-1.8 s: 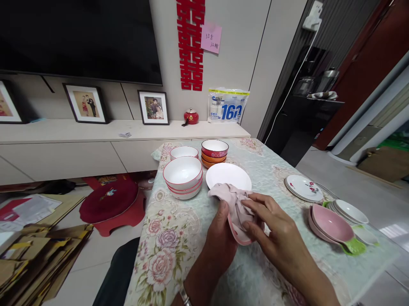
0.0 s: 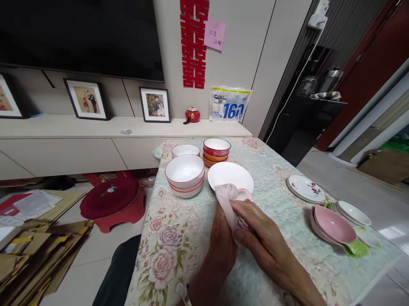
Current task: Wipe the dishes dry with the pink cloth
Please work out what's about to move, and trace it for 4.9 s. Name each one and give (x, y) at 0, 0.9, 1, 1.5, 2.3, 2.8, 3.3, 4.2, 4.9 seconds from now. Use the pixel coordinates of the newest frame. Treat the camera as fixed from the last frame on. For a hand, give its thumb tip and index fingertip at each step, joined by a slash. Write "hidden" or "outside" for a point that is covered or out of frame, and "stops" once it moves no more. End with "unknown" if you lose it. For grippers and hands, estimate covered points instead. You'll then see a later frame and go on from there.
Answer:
small pink square bowl with cat print: (238, 212) (234, 212) (234, 212) (236, 207) (238, 210) (240, 210) (238, 214) (259, 215) (245, 214)
pink cloth: (230, 204) (229, 218) (229, 219) (238, 211) (233, 214) (248, 214) (239, 218) (275, 191) (240, 202)
right hand: (238, 230)/(230, 205) (235, 242)/(220, 228) (236, 241)/(221, 234) (239, 233)/(231, 229) (238, 242)/(223, 222) (244, 228)/(244, 230) (238, 239)/(235, 237) (275, 200)/(267, 190) (251, 217)/(242, 212)

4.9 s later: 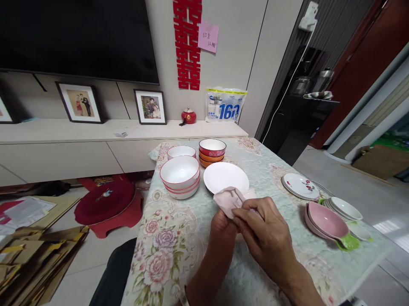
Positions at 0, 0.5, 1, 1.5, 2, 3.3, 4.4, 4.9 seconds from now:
small pink square bowl with cat print: (238, 212) (240, 215) (249, 214) (251, 214) (256, 219) (251, 214) (257, 225) (255, 218)
pink cloth: (233, 201) (248, 196) (264, 194) (261, 190) (267, 201) (259, 192) (270, 212) (265, 202)
left hand: (244, 212)/(246, 207) (248, 214)/(251, 215) (252, 221)/(252, 219) (250, 220)/(251, 216) (254, 220)/(256, 219) (253, 224)/(252, 224) (255, 223)/(256, 230) (254, 223)/(256, 232)
right hand: (243, 215)/(234, 211) (252, 204)/(249, 205) (262, 195)/(263, 199) (264, 192)/(262, 191) (266, 197)/(264, 197) (263, 197)/(258, 192) (266, 205)/(261, 208) (269, 202)/(257, 197)

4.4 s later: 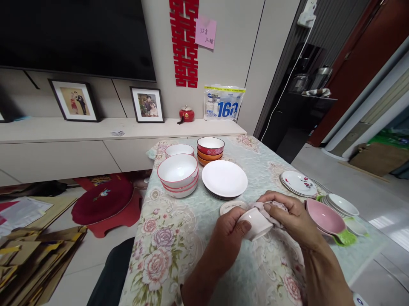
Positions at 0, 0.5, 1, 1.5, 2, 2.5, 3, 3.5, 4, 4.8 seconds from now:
small pink square bowl with cat print: (255, 223) (253, 215) (240, 214) (238, 199) (241, 200) (245, 218) (250, 213) (252, 225) (249, 222) (247, 217)
pink cloth: (268, 210) (263, 200) (240, 196) (228, 204) (232, 209) (252, 198) (267, 204) (268, 212) (261, 210) (259, 195)
left hand: (253, 220)/(254, 228) (252, 221)/(254, 229) (244, 217)/(247, 224) (234, 214)/(234, 202) (238, 216)/(237, 211) (244, 224)/(248, 226) (242, 225)/(247, 224) (248, 225)/(253, 227) (248, 227)/(252, 231) (242, 223)/(248, 221)
right hand: (264, 203)/(259, 205) (268, 199)/(255, 195) (255, 209)/(243, 196) (238, 214)/(229, 212) (238, 218)/(235, 222) (256, 204)/(253, 206) (264, 192)/(262, 195) (261, 204)/(258, 205) (258, 206)/(251, 205) (260, 196)/(256, 194)

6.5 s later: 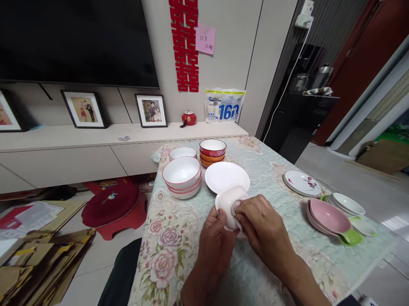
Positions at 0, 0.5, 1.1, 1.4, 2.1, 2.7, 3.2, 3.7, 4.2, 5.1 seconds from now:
small pink square bowl with cat print: (230, 206) (234, 209) (237, 210) (235, 210) (238, 209) (249, 218) (248, 222) (257, 219) (242, 226) (249, 216)
pink cloth: (238, 211) (243, 210) (257, 224) (246, 213) (260, 199) (266, 205) (266, 209) (278, 214) (275, 212) (270, 210)
left hand: (226, 206)/(230, 193) (229, 208)/(233, 194) (231, 209)/(237, 197) (232, 210)/(236, 195) (234, 211)/(239, 198) (247, 224)/(251, 226) (250, 226)/(253, 229) (251, 224)/(257, 221) (254, 229)/(253, 236) (242, 220)/(246, 219)
right hand: (243, 212)/(239, 217) (245, 209)/(242, 215) (250, 215)/(252, 221) (248, 204)/(244, 204) (257, 197)/(258, 184) (260, 195)/(253, 193) (253, 203)/(250, 203) (266, 191)/(264, 197) (252, 215)/(248, 218) (264, 191)/(260, 197)

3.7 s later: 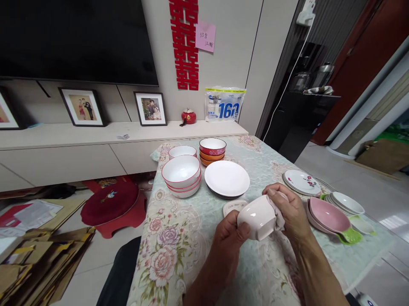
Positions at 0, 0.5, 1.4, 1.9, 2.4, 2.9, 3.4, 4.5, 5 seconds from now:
small pink square bowl with cat print: (257, 218) (242, 225) (248, 215) (257, 224) (254, 219) (250, 220) (236, 218) (233, 205) (224, 202)
pink cloth: (277, 212) (274, 211) (269, 209) (279, 209) (275, 202) (273, 208) (232, 205) (254, 199) (234, 206)
left hand: (250, 222)/(257, 220) (253, 228)/(253, 234) (242, 218)/(246, 217) (256, 229)/(258, 229) (254, 228)/(254, 228) (254, 228)/(253, 229) (247, 223)/(248, 226) (229, 208)/(231, 190) (218, 203)/(221, 186)
right hand: (266, 190)/(264, 196) (252, 213)/(248, 217) (264, 190)/(260, 195) (264, 200)/(264, 208) (265, 193)/(261, 197) (259, 199)/(253, 202) (246, 212)/(238, 208) (248, 199)/(250, 187) (242, 213)/(234, 191)

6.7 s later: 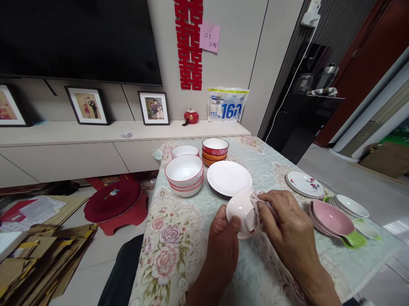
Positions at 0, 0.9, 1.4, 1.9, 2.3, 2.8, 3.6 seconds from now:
small pink square bowl with cat print: (242, 210) (244, 221) (250, 212) (260, 224) (248, 219) (248, 213) (237, 207)
pink cloth: (258, 205) (249, 215) (275, 215) (286, 219) (266, 206) (275, 208) (254, 202)
left hand: (242, 213)/(244, 202) (255, 224)/(257, 225) (243, 220)/(247, 208) (252, 222)/(254, 227) (251, 222)/(256, 217) (245, 217)/(250, 211) (232, 206)/(237, 193)
right hand: (261, 205)/(257, 200) (253, 214)/(248, 214) (267, 190)/(263, 191) (271, 202)/(270, 203) (259, 205)/(255, 201) (267, 192)/(265, 193) (251, 206)/(248, 203)

